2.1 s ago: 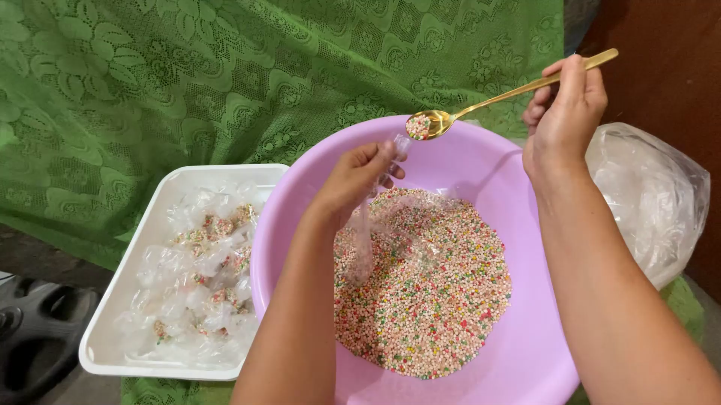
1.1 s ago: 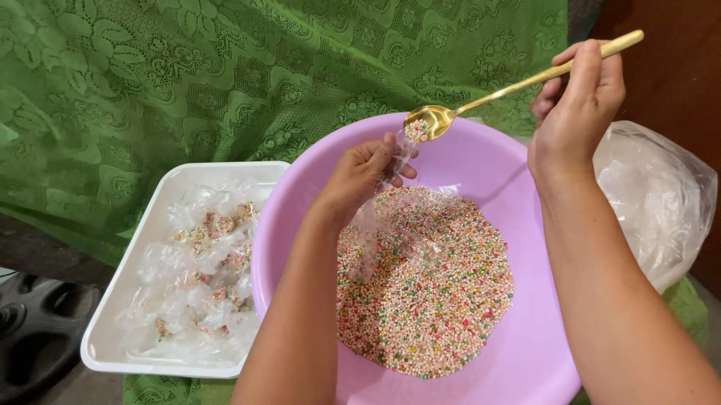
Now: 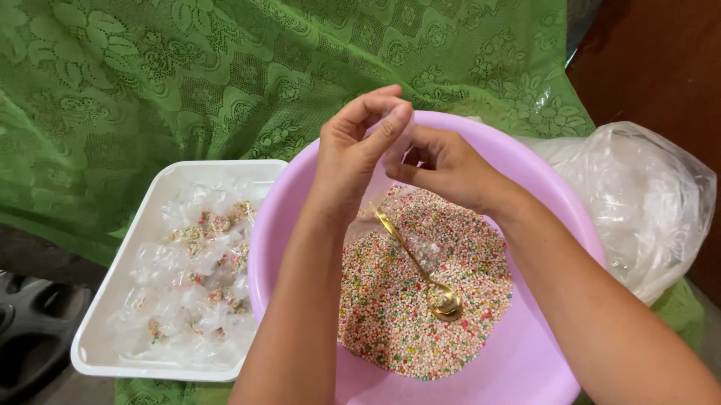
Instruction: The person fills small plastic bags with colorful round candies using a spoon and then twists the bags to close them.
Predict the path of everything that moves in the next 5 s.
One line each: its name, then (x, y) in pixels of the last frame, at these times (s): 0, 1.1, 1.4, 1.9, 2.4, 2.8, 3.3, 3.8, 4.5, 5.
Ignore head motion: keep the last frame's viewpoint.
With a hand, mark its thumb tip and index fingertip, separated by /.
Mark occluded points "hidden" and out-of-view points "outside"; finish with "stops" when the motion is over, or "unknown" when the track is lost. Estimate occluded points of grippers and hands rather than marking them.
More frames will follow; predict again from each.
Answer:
long gold spoon: (418, 266) (418, 266) (418, 266) (418, 266) (418, 266) (418, 266) (418, 266) (418, 266) (413, 263) (427, 217)
small clear plastic bag: (389, 163) (402, 170) (390, 135) (410, 141) (234, 136) hidden hidden hidden hidden hidden
small clear plastic bag: hidden hidden hidden hidden (368, 215) (372, 172) (438, 137) (403, 136) (348, 143) (350, 198)
left hand: (405, 110)/(403, 102) (411, 141)/(412, 146) (387, 123)/(373, 115) (421, 152)/(420, 150) (225, 101)/(212, 104) (293, 166)/(286, 144) (402, 173)/(407, 164) (339, 128)/(334, 122) (309, 88)/(320, 85) (355, 111)/(354, 110)
right hand: (386, 171)/(386, 159) (413, 152)/(409, 143) (392, 144)/(418, 106) (419, 133)/(417, 130) (420, 206)/(416, 204) (412, 135)/(408, 138) (480, 88)/(484, 66) (476, 143)/(479, 129) (392, 243)/(405, 233) (410, 197)/(419, 192)

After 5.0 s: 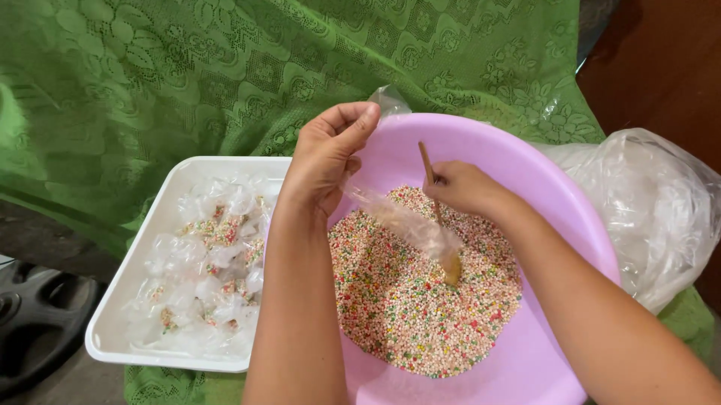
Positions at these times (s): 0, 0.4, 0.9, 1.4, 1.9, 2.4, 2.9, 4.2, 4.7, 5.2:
long gold spoon: (438, 216) (411, 184) (453, 159) (500, 111) (508, 100) (541, 86) (450, 189) (503, 108) (527, 100) (444, 162)
small clear plastic bag: (366, 194) (371, 152) (367, 175) (373, 178) (386, 190) (384, 189) (370, 156) (389, 194) (374, 214) (363, 212)
left hand: (375, 108)/(373, 108) (375, 111)/(383, 127) (374, 140)/(377, 158) (385, 139)/(383, 165) (412, 175)/(407, 164) (404, 161)/(402, 135) (369, 106)/(384, 96) (384, 129)/(411, 191) (362, 116)/(408, 175) (343, 105)/(399, 162)
right hand: (422, 196)/(429, 192) (424, 152)/(423, 172) (465, 127)/(460, 138) (537, 82)/(523, 94) (550, 67)/(526, 81) (601, 58)/(568, 74) (452, 145)/(451, 164) (547, 71)/(524, 87) (575, 63)/(548, 82) (465, 139)/(454, 149)

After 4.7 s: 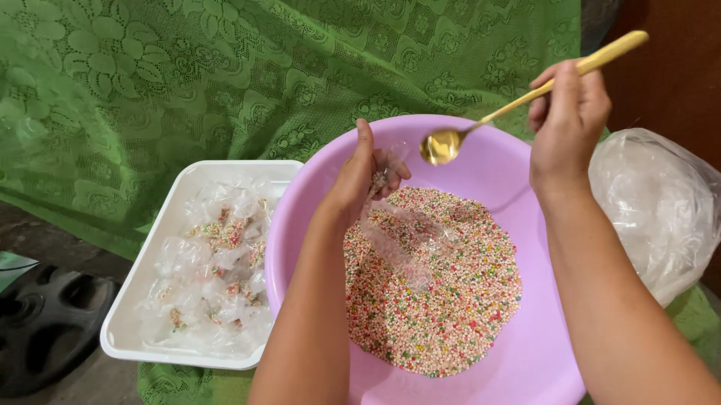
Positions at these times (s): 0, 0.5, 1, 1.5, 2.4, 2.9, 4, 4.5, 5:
long gold spoon: (520, 101) (442, 164) (444, 148) (428, 163) (496, 96) (441, 238) (427, 271) stops
small clear plastic bag: (374, 216) (363, 215) (360, 214) (360, 214) (365, 214) (364, 171) (411, 146) (411, 148) (413, 136)
left hand: (361, 120)/(407, 177) (341, 110)/(398, 164) (339, 109)/(395, 161) (338, 114)/(397, 169) (354, 124)/(401, 176) (366, 103)/(380, 127) (381, 151)/(374, 145) (418, 149)/(415, 136) (420, 143)/(417, 137)
right hand: (569, 64)/(543, 82) (465, 140)/(455, 150) (470, 126)/(458, 133) (455, 144)/(441, 153) (538, 69)/(513, 88) (416, 201)/(436, 217) (458, 139)/(457, 140) (418, 139)/(421, 125) (426, 137)/(430, 139)

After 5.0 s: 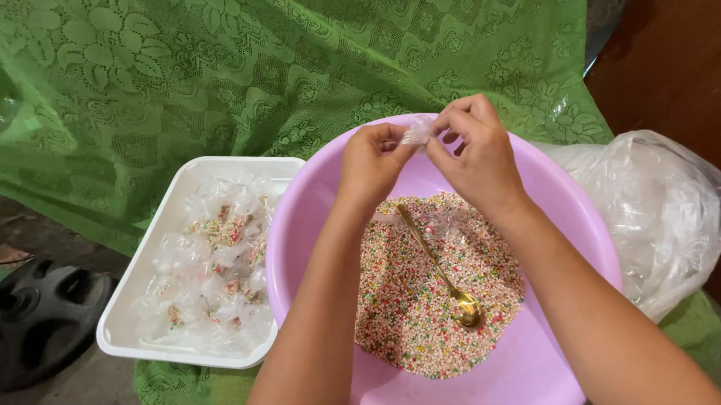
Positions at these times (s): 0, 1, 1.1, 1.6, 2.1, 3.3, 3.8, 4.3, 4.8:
long gold spoon: (436, 266) (436, 266) (436, 266) (436, 266) (423, 280) (452, 166) (501, 112) (515, 95) (415, 186)
small clear plastic bag: (422, 220) (404, 183) (411, 168) (403, 181) (375, 162) (364, 204) (365, 208) (364, 213) (365, 218)
left hand: (423, 142)/(420, 136) (301, 202)/(285, 203) (358, 194)/(344, 181) (399, 126)/(406, 133) (371, 107)/(380, 108) (374, 132)/(384, 168) (380, 142)/(387, 178) (370, 126)/(388, 159) (366, 120)/(384, 156)
right hand: (430, 136)/(434, 138) (383, 206)/(380, 203) (393, 191)/(385, 189) (396, 205)/(397, 206) (375, 243)/(381, 244) (474, 125)/(469, 137) (548, 77)/(536, 91) (582, 60)/(549, 76) (432, 156)/(422, 168)

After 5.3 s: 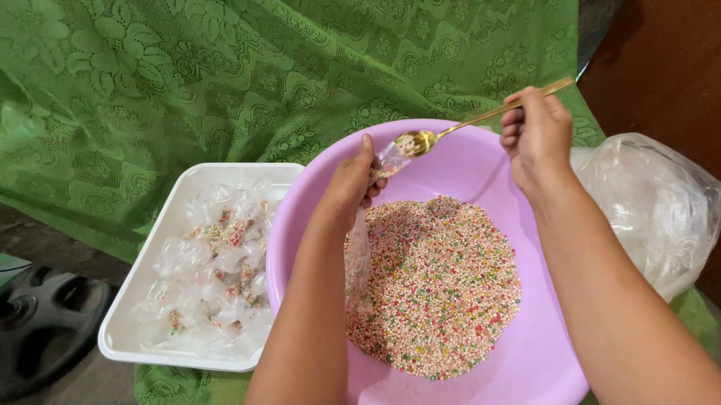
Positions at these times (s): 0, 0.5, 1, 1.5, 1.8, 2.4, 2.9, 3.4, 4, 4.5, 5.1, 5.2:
long gold spoon: (479, 118) (485, 100) (446, 214) (435, 258) stops
small clear plastic bag: (360, 223) (365, 226) (389, 162) (398, 173) (411, 172) (442, 135) (389, 161) (404, 142) (407, 158) (241, 239) (252, 240) (252, 240)
small clear plastic bag: hidden hidden hidden hidden hidden hidden hidden hidden hidden hidden (696, 154) (694, 118)
left hand: (367, 133)/(379, 167) (364, 136)/(384, 164) (382, 109)/(390, 111) (405, 127)/(407, 116) (413, 139)/(417, 117) (435, 203)/(426, 204) (385, 127)/(385, 134) (401, 132)/(394, 126) (415, 137)/(418, 148) (242, 232)/(232, 249) (256, 281)/(241, 277) (252, 273)/(234, 252)
right hand: (522, 89)/(509, 99) (539, 68)/(514, 85) (430, 163)/(435, 182) (460, 116)/(428, 99) (442, 106)/(438, 109) (495, 70)/(497, 63) (421, 213)/(409, 217) (414, 138)/(423, 122) (415, 151)/(423, 137) (628, 226)/(622, 218) (710, 142)/(685, 147) outside/(714, 119)

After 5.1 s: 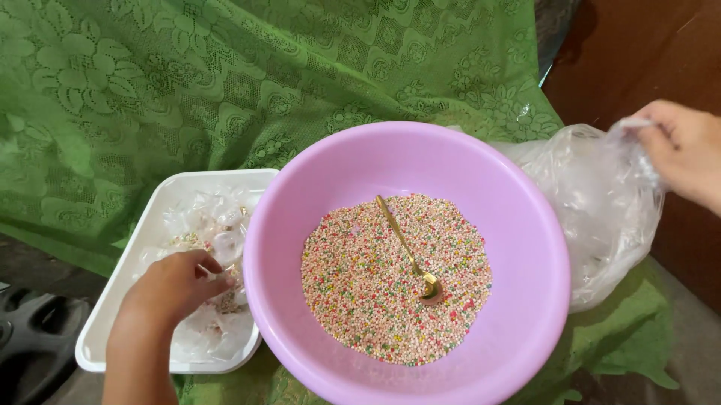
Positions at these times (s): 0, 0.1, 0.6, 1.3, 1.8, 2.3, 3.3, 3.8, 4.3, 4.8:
long gold spoon: (407, 249) (407, 249) (407, 249) (407, 249) (407, 249) (404, 249) (420, 183) (384, 197) (409, 157) (428, 136)
small clear plastic bag: (631, 141) (623, 108) (361, 112) (373, 170) (363, 200) (352, 192) (335, 197) (335, 192) (322, 209) (331, 215)
small clear plastic bag: hidden (657, 150) (409, 197) (438, 248) stops
left hand: (232, 283)/(218, 281) (228, 275)/(210, 256) (396, 136)/(387, 126) (373, 163)/(365, 118) (377, 172)/(372, 178) (321, 140)/(336, 141) (334, 130)/(346, 167) (329, 130)/(343, 164) (311, 141)/(327, 181) (330, 154)/(339, 191)
right hand: (641, 129)/(621, 134) (656, 94)/(639, 108) (382, 149)/(376, 149) (398, 114)/(386, 139) (394, 128)/(399, 127) (389, 222)/(394, 230) (427, 135)/(421, 157) (395, 176)/(389, 187) (451, 123)/(437, 135) (474, 97)/(454, 112)

